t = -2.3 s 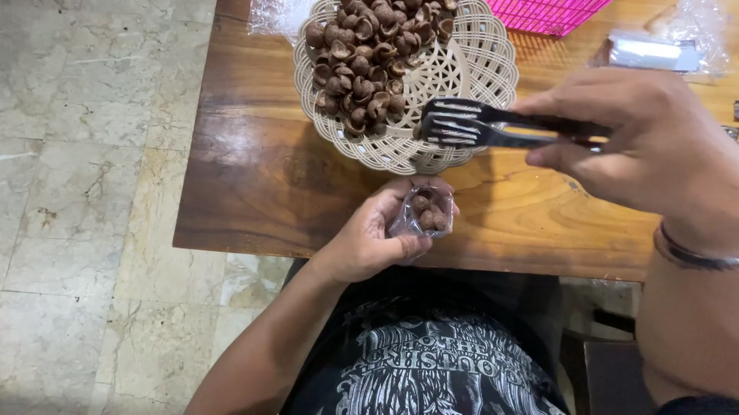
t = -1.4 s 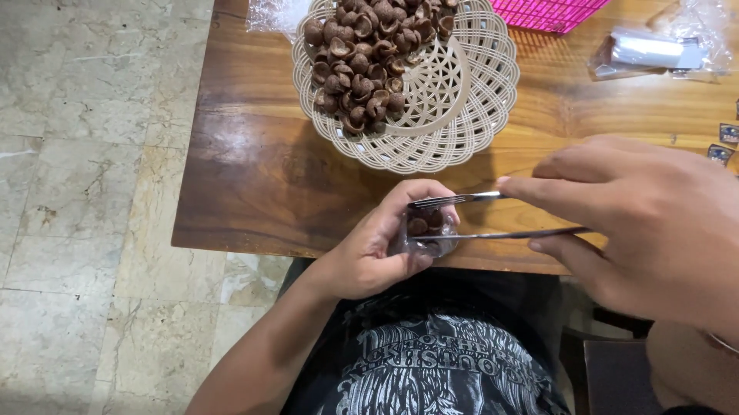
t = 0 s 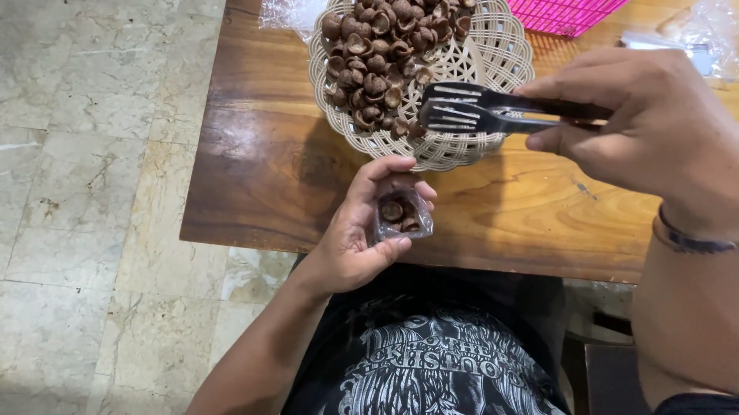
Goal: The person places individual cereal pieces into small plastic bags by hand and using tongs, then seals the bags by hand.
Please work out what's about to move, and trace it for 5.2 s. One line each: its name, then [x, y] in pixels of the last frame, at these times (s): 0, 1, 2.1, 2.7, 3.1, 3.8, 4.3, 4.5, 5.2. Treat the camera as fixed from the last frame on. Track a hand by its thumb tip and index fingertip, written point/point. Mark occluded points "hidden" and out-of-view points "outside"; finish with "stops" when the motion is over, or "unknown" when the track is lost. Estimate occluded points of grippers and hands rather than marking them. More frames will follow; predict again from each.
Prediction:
metal slotted tongs: [508, 113] [614, 79] [663, 157] stops
small clear plastic bag of cereal: [402, 214] [400, 216] [554, 236] [542, 224] [543, 222] [536, 223] [526, 203] stops
left hand: [410, 239]/[409, 167] [405, 238]/[411, 174] [552, 213]/[545, 212] [540, 209]/[524, 220] [540, 206]/[532, 210] [555, 211]/[562, 216] [519, 223]/[541, 178] [515, 221]/[531, 168] [517, 221]/[542, 174]
right hand: [529, 138]/[516, 96] [599, 115]/[632, 56] [575, 215]/[577, 217] [564, 196]/[564, 201] [568, 197]/[573, 192] [563, 231]/[563, 250] [541, 227]/[538, 193] [528, 215]/[541, 168] [526, 211]/[544, 175]

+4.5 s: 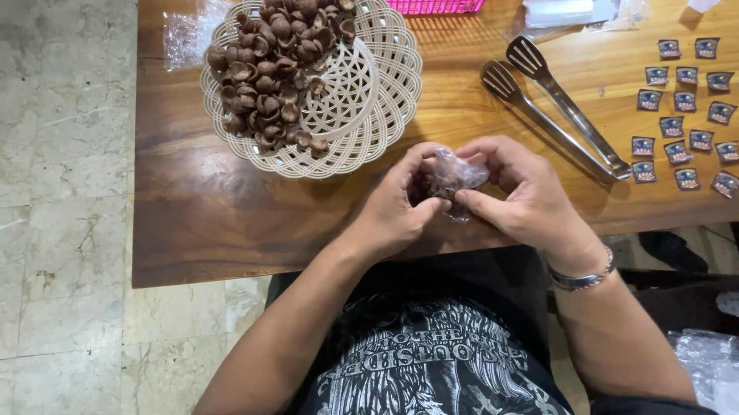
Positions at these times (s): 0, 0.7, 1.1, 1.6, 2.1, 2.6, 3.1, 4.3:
left hand: [449, 203]/[450, 149] [449, 203]/[459, 153] [447, 195]/[456, 152] [450, 190]/[451, 160] [452, 201]/[454, 157] [452, 201]/[455, 158] [455, 184]/[455, 156] [445, 187]/[448, 175]
right hand: [456, 195]/[456, 148] [455, 191]/[462, 153] [449, 202]/[455, 156] [457, 195]/[461, 147] [460, 192]/[464, 145] [451, 215]/[456, 146] [453, 190]/[459, 136] [457, 184]/[459, 182]

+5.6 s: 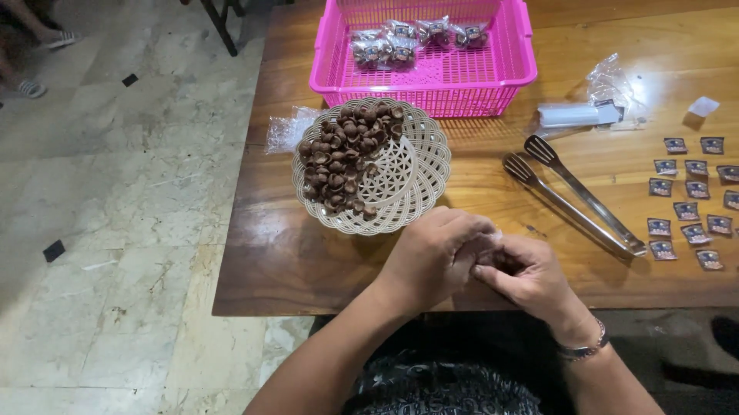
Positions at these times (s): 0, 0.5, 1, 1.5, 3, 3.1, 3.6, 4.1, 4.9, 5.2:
small clear plastic bag of cereal: [485, 254] [469, 241] [471, 242] [475, 243] [483, 232] [486, 233] [488, 235] [504, 263] [511, 252] [505, 248]
left hand: [481, 238]/[498, 230] [495, 243]/[480, 159] [465, 203]/[468, 193] [534, 192]/[495, 197] [447, 146]/[450, 151] [497, 191]/[503, 137] [526, 171]/[526, 172] [556, 195]/[537, 202] [502, 241]/[488, 216] [498, 243]/[501, 221]
right hand: [475, 269]/[475, 258] [480, 266]/[477, 253] [477, 266]/[477, 241] [484, 265]/[482, 244] [494, 258]/[493, 231] [494, 258]/[494, 232] [496, 257]/[494, 231] [515, 254]/[508, 248] [520, 234]/[510, 226] [513, 224]/[502, 210]

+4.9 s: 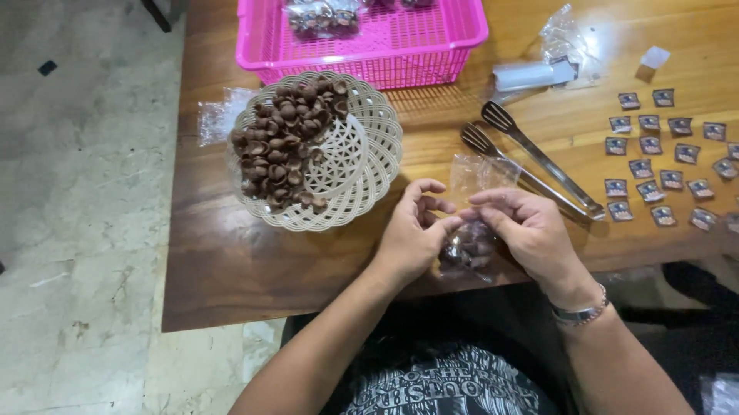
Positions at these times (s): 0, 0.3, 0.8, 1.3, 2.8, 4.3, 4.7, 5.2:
small clear plastic bag of cereal: [472, 231] [466, 227] [466, 237] [464, 239] [460, 252] [456, 240] stops
left hand: [463, 220]/[448, 194] [459, 221]/[461, 199] [454, 233]/[451, 167] [449, 209]/[445, 165] [444, 189]/[430, 187] [442, 218]/[430, 165] [443, 212]/[427, 157] [447, 218]/[442, 163]
right hand: [480, 211]/[470, 203] [474, 200]/[462, 186] [484, 190]/[474, 171] [483, 193]/[478, 178] [463, 230]/[451, 228] [469, 227]/[465, 188] [475, 215]/[471, 202] [469, 214]/[465, 192]

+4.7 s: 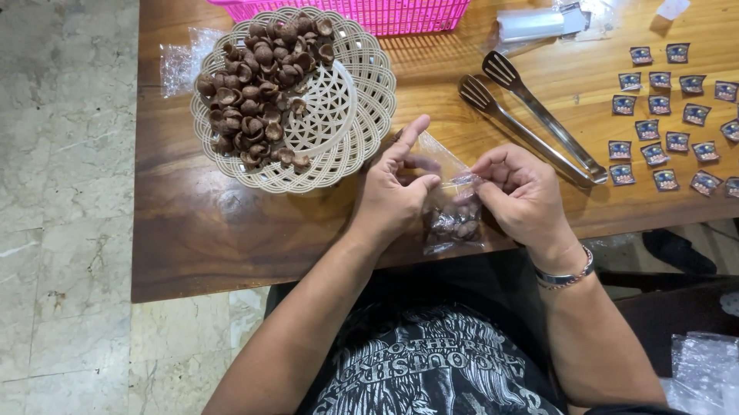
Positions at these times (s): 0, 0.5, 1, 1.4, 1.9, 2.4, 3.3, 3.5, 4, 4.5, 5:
small clear plastic bag of cereal: [453, 210] [452, 211] [452, 214] [452, 209] [452, 209] [447, 210] [449, 204] [449, 203] [452, 180] [451, 189] [448, 189]
left hand: [436, 177]/[420, 116] [441, 183]/[436, 122] [444, 174]/[439, 125] [435, 178]/[449, 169] [446, 172]/[449, 172] [444, 166]/[446, 171] [449, 189]/[449, 169] [451, 187]/[451, 168] [449, 232]/[463, 192] [461, 232]/[456, 193] [461, 235]/[454, 194]
right hand: [471, 179]/[467, 165] [464, 178]/[460, 155] [469, 171]/[463, 163] [469, 166]/[468, 176] [465, 187]/[470, 134] [456, 193]/[466, 147] [463, 180]/[463, 150] [463, 177]/[460, 146] [468, 183]/[467, 158] [466, 188]/[456, 170] [466, 184]/[458, 173]

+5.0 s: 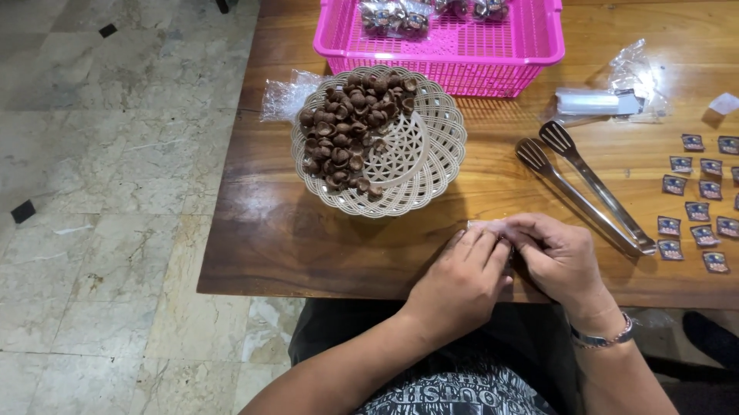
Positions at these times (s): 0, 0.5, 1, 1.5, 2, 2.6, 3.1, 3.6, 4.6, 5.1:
small clear plastic bag of cereal: [499, 235] [494, 244] [489, 248] [489, 244] [497, 250] [494, 250] [491, 250] [486, 244] [492, 231] outside
small dark label sticker: [670, 250] [670, 250] [670, 250] [670, 250] [670, 250] [670, 252] [505, 259] [479, 240] [478, 72] outside
left hand: [509, 279]/[507, 241] [496, 266]/[488, 249] [491, 265]/[491, 229] [481, 261]/[479, 244] [487, 254]/[483, 249] [480, 246]/[499, 235] [482, 243]/[495, 239] [488, 243]/[502, 226] [482, 257]/[476, 200] [475, 260]/[470, 267]
right hand: [515, 233]/[509, 222] [511, 234]/[504, 225] [501, 254]/[493, 243] [515, 261]/[512, 246] [699, 254]/[692, 249] [692, 252]/[691, 261] [517, 257]/[515, 255] [488, 248]/[498, 254] [515, 226]/[515, 212] outside

